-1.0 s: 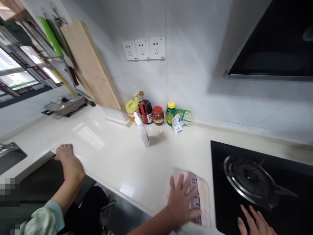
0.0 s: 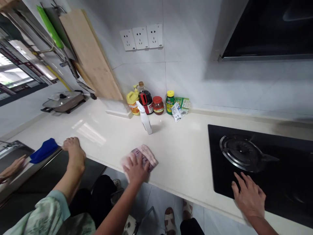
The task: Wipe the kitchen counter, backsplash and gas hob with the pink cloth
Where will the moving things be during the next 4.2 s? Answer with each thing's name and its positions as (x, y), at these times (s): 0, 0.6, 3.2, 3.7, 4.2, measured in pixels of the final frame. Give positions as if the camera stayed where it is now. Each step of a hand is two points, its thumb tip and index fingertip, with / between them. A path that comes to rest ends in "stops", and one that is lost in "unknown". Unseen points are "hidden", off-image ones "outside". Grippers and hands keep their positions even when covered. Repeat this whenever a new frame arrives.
pink cloth with purple stripe: (141, 161) (178, 184) (216, 198) (214, 196) (224, 204)
left hand: (148, 162)/(142, 154) (178, 203)/(179, 180) (200, 182)/(196, 173) (199, 182)/(195, 174) (172, 174)/(168, 168)

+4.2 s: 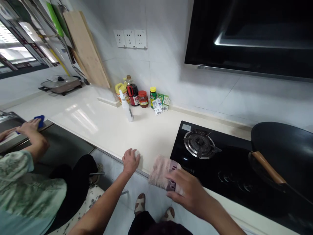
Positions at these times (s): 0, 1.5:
pink cloth with purple stripe: (165, 174) (198, 175)
left hand: (138, 155)/(137, 151) (138, 146)/(135, 144)
right hand: (161, 195)/(160, 175) (186, 178)/(185, 168)

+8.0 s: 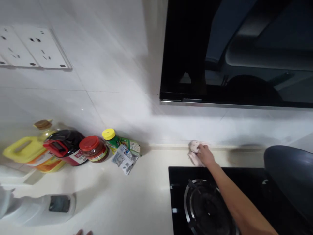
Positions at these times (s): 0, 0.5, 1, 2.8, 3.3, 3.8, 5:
pink cloth with purple stripe: (197, 153) (177, 156) (156, 160) (116, 223) (116, 223) (116, 223) (123, 227)
blue and white salt packet: (125, 159) (125, 159) (125, 159) (134, 154) (132, 155) (135, 155) (131, 152)

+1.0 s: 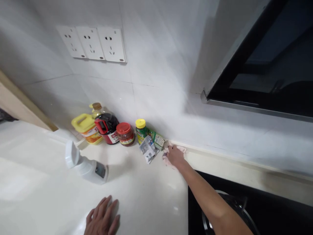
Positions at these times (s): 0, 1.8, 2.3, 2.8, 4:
pink cloth with purple stripe: (175, 156) (136, 199) (136, 199) (136, 199) (140, 204)
blue and white salt packet: (149, 149) (156, 144) (154, 146) (156, 146) (153, 143)
right hand: (168, 153)/(168, 149) (155, 147)/(157, 144) (154, 149)/(158, 148) (157, 147)/(158, 151) (136, 228)/(135, 212)

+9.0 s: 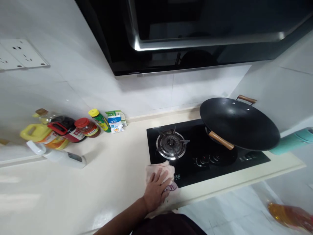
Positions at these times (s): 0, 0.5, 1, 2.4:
pink cloth with purple stripe: (161, 180) (191, 170) (158, 186) (90, 215)
left hand: (168, 192)/(172, 180) (203, 185)/(202, 169) (165, 195)/(163, 177) (101, 209)/(92, 203)

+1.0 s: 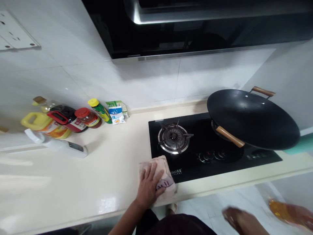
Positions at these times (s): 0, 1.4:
pink cloth with purple stripe: (158, 179) (91, 202)
left hand: (164, 188)/(163, 171) (101, 198)/(93, 191)
right hand: (225, 206)/(223, 200) (189, 171)/(185, 162)

